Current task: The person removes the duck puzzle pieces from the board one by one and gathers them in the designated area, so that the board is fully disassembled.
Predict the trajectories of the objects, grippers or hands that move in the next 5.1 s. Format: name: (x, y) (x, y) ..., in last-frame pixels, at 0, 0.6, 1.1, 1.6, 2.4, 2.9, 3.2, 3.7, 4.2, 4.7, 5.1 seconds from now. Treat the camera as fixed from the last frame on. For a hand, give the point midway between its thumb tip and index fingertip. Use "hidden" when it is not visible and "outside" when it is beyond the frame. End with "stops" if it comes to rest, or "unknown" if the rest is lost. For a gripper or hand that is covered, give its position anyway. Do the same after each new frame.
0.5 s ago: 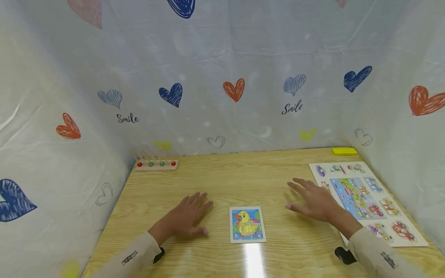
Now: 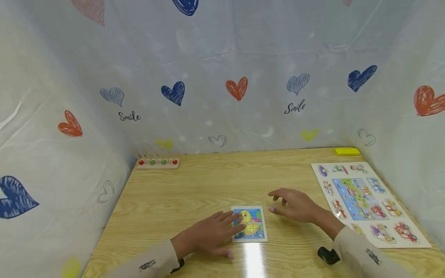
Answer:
left hand: (238, 241) (248, 255) (247, 250) stops
right hand: (267, 202) (249, 210) (242, 208) (241, 209) (237, 209) stops

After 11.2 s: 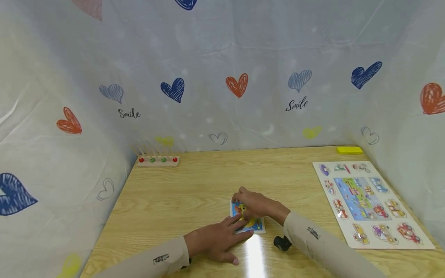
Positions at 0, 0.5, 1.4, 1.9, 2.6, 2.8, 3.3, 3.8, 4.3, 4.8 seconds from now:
blue puzzle piece with orange beak: (237, 208) (237, 207) (238, 206) (241, 205) (251, 193) (258, 192) (268, 190) (271, 189) stops
right hand: (235, 210) (235, 210) (234, 207) (239, 207) (248, 193) (254, 190) (265, 187) (269, 187) (270, 188) (270, 193)

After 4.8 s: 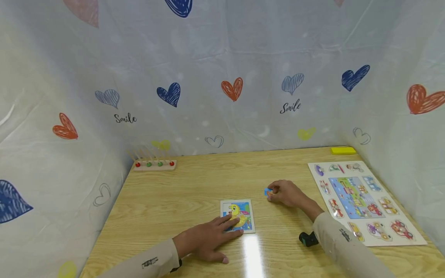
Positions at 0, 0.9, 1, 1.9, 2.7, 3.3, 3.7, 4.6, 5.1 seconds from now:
right hand: (267, 194) (263, 188) (263, 188) (257, 190) (235, 207) (231, 210) stops

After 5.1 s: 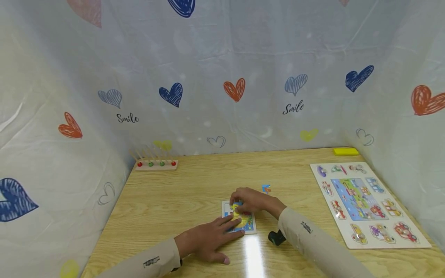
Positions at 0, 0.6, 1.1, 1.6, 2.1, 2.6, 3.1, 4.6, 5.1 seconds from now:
yellow duck head puzzle piece: (237, 205) (237, 205) (238, 202) (243, 199) (250, 198) (260, 195) (271, 194) (280, 188) (280, 187)
right hand: (231, 209) (232, 209) (233, 205) (239, 198) (246, 197) (257, 194) (268, 194) (280, 188) (279, 188)

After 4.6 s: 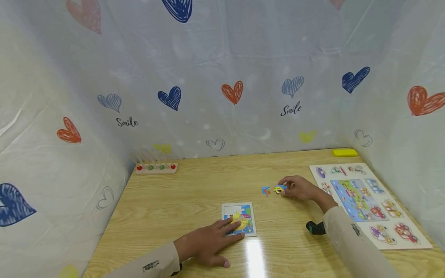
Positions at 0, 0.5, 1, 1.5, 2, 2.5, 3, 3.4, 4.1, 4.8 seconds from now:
right hand: (279, 190) (278, 189) (279, 190) (279, 190) (280, 190) (272, 190) (257, 200) (249, 207) (244, 215) (244, 215)

